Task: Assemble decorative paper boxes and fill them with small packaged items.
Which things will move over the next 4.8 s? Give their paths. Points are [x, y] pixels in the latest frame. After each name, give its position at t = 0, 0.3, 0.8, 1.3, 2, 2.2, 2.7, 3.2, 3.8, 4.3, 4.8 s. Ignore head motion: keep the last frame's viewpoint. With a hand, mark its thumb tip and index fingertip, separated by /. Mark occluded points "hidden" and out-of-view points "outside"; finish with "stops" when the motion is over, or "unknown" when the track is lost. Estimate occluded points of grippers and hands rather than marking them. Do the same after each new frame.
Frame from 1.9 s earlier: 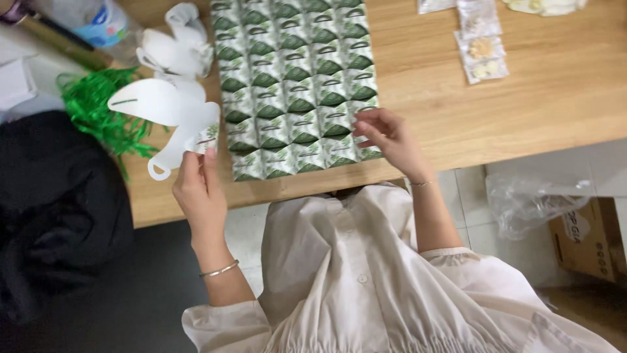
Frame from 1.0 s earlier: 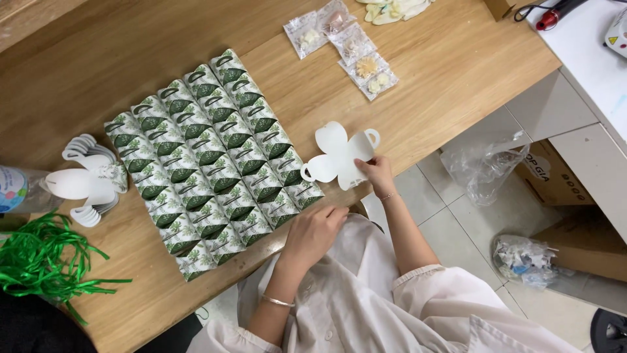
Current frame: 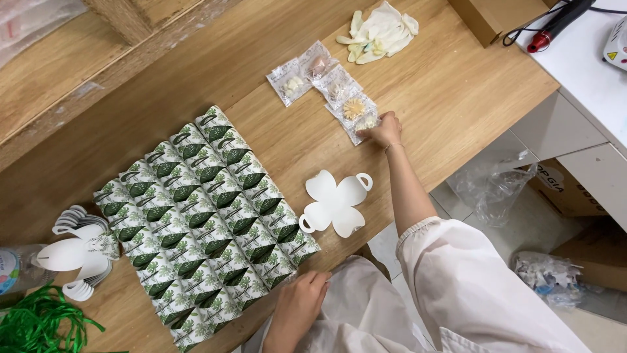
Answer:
printed packet with cream flowers: [364, 126] [362, 137] [331, 154] [234, 258] [221, 252] [211, 266] [214, 266] [204, 268] [237, 273] [223, 283] [222, 258]
left hand: [327, 285]/[327, 278] [327, 288]/[328, 280] [284, 237]/[273, 209] [221, 256]/[229, 240] [209, 262]/[210, 245] [188, 272]/[161, 245] [189, 282]/[177, 257] [185, 284]/[169, 281] [211, 294]/[199, 294] [193, 287]/[177, 285] [202, 264]/[159, 245]
right hand: [357, 134]/[383, 118] [366, 139]/[378, 132] [350, 169]/[361, 142] [247, 241]/[247, 190] [233, 245]/[239, 190] [227, 252]/[239, 185] [250, 249]/[237, 225] [246, 243]/[238, 233] [266, 227]/[260, 205] [254, 252]/[239, 243] [245, 263]/[237, 235]

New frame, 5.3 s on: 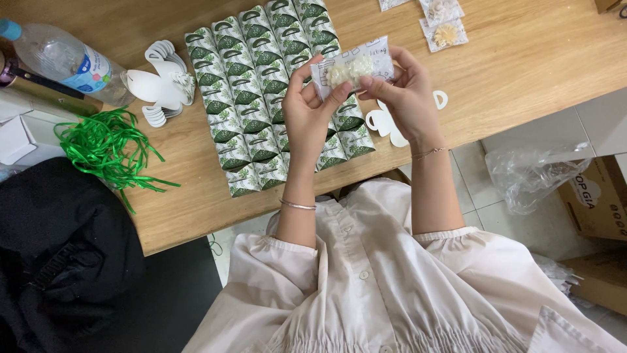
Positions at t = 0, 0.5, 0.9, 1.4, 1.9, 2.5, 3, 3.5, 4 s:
green and white leaf-print paper box: [392, 122] [392, 122] [404, 117] [412, 117] [415, 123] [405, 126] stops
printed packet with cream flowers: [352, 69] [377, 64] [413, 102] [407, 122] [411, 126] [409, 120] hidden hidden hidden
left hand: [348, 86]/[323, 56] [367, 85]/[334, 64] [386, 128]/[380, 118] [395, 124]/[386, 100] [401, 126]/[400, 89] [396, 145]/[405, 132] [396, 145]/[401, 139] [393, 144]/[397, 143] [390, 136]/[398, 128]
right hand: [363, 80]/[368, 55] [388, 72]/[383, 71] [420, 98]/[422, 102] [409, 119]/[417, 117] [410, 128]/[429, 118] [417, 125]/[450, 82] [413, 134]/[412, 124] [408, 156]/[413, 122] [407, 138]/[417, 127]

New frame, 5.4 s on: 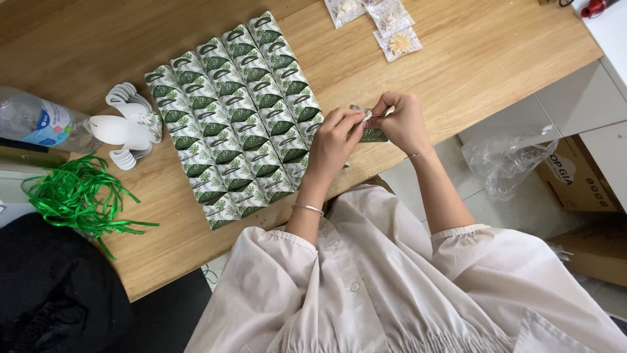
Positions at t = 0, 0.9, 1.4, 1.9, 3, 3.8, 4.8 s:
green and white leaf-print paper box: [369, 127] [350, 126] [350, 124] [345, 120] [353, 135] [343, 116] [336, 74]
left hand: [362, 125]/[362, 116] [346, 120]/[336, 117] [342, 116]/[335, 115] [332, 108]/[316, 105] [357, 129]/[339, 101] [339, 114]/[335, 116] [315, 143]/[310, 139]
right hand: [366, 122]/[378, 118] [356, 124]/[356, 116] [344, 126]/[351, 107] [388, 100]/[400, 78] [360, 126]/[359, 119] [355, 116]/[352, 111] [346, 65]/[346, 64]

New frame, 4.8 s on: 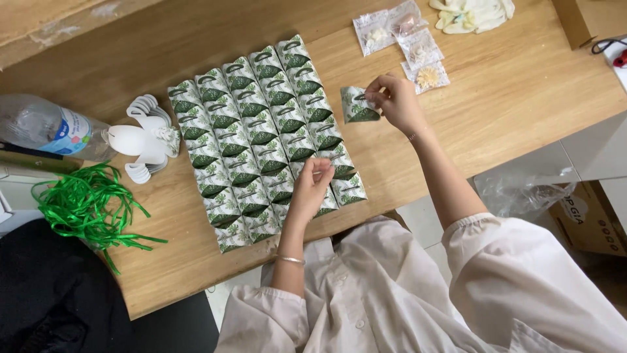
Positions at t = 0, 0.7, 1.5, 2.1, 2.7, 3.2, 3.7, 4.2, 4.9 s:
green and white leaf-print paper box: [360, 104] [328, 50] [315, 48] stops
green and white leaf-print paper box: [147, 140] [147, 140] [147, 140] [137, 132] [132, 142] [177, 105] [373, 162] [378, 157] [382, 163]
left hand: [332, 169]/[328, 164] [312, 192]/[309, 186] [257, 177]/[246, 169] [159, 127]/[148, 125] [113, 135]/[115, 144] [206, 136]/[192, 139] [385, 226]/[377, 205] [363, 232]/[361, 224] [360, 226]/[357, 215]
right hand: [370, 96]/[370, 95] [335, 41]/[332, 38] [343, 78]/[339, 56] [331, 170]/[326, 169] [325, 182]/[319, 182] [323, 172]/[319, 161] [380, 171]/[376, 169] [383, 168]/[386, 171] [428, 89]/[453, 82]

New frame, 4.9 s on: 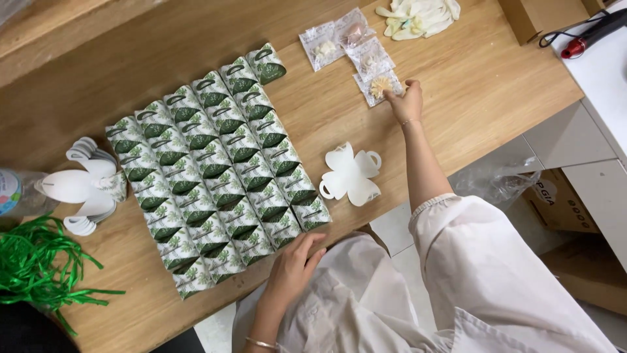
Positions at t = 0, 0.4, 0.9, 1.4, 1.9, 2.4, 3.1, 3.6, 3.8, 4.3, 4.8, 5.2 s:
printed packet with orange flower: [379, 87] [382, 93] [380, 114] [286, 177] [274, 196] [280, 202] [276, 196] [276, 203] [280, 202] [285, 202] [281, 194] [281, 194]
left hand: [324, 251]/[320, 238] [325, 246]/[323, 237] [309, 208]/[307, 193] [276, 172]/[277, 152] [250, 176]/[259, 169] [300, 223]/[278, 177] [291, 206]/[266, 172] [285, 212]/[263, 171] [270, 197]/[264, 176] [271, 197]/[264, 180] [267, 190]/[259, 181] [265, 192]/[242, 187]
right hand: [386, 90]/[409, 80] [376, 99]/[401, 89] [373, 122]/[382, 104] [294, 191]/[301, 143] [292, 162]/[286, 156] [300, 158]/[321, 131] [298, 160]/[294, 144] [306, 185]/[300, 153] [308, 188]/[303, 156] [314, 190]/[309, 165] [314, 172]/[312, 164] [313, 161]/[314, 159]

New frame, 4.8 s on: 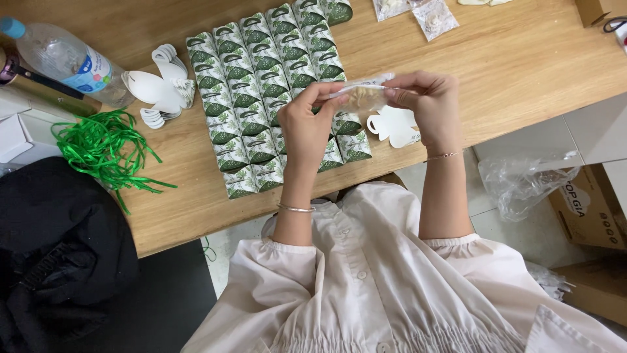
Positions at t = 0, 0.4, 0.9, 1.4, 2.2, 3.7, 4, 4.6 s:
green and white leaf-print paper box: [394, 126] [394, 126] [394, 126] [394, 126] [394, 126] [394, 126] [394, 126] [424, 143]
printed packet with orange flower: [362, 96] [361, 97] [369, 99] [362, 106] [366, 109] [367, 95] [436, 91] [452, 118]
left hand: [344, 96]/[340, 84] [346, 93]/[325, 85] [364, 118]/[362, 95] [359, 111]/[368, 103] [361, 121]/[363, 105] [337, 75]/[348, 93] [379, 79]/[374, 81] [408, 127]/[411, 108]
right hand: [387, 94]/[387, 85] [386, 85]/[388, 82] [391, 95]/[387, 64] [377, 101]/[377, 91] [383, 94]/[386, 82] [398, 76]/[385, 88] [473, 74]/[454, 86] [482, 98]/[471, 108]

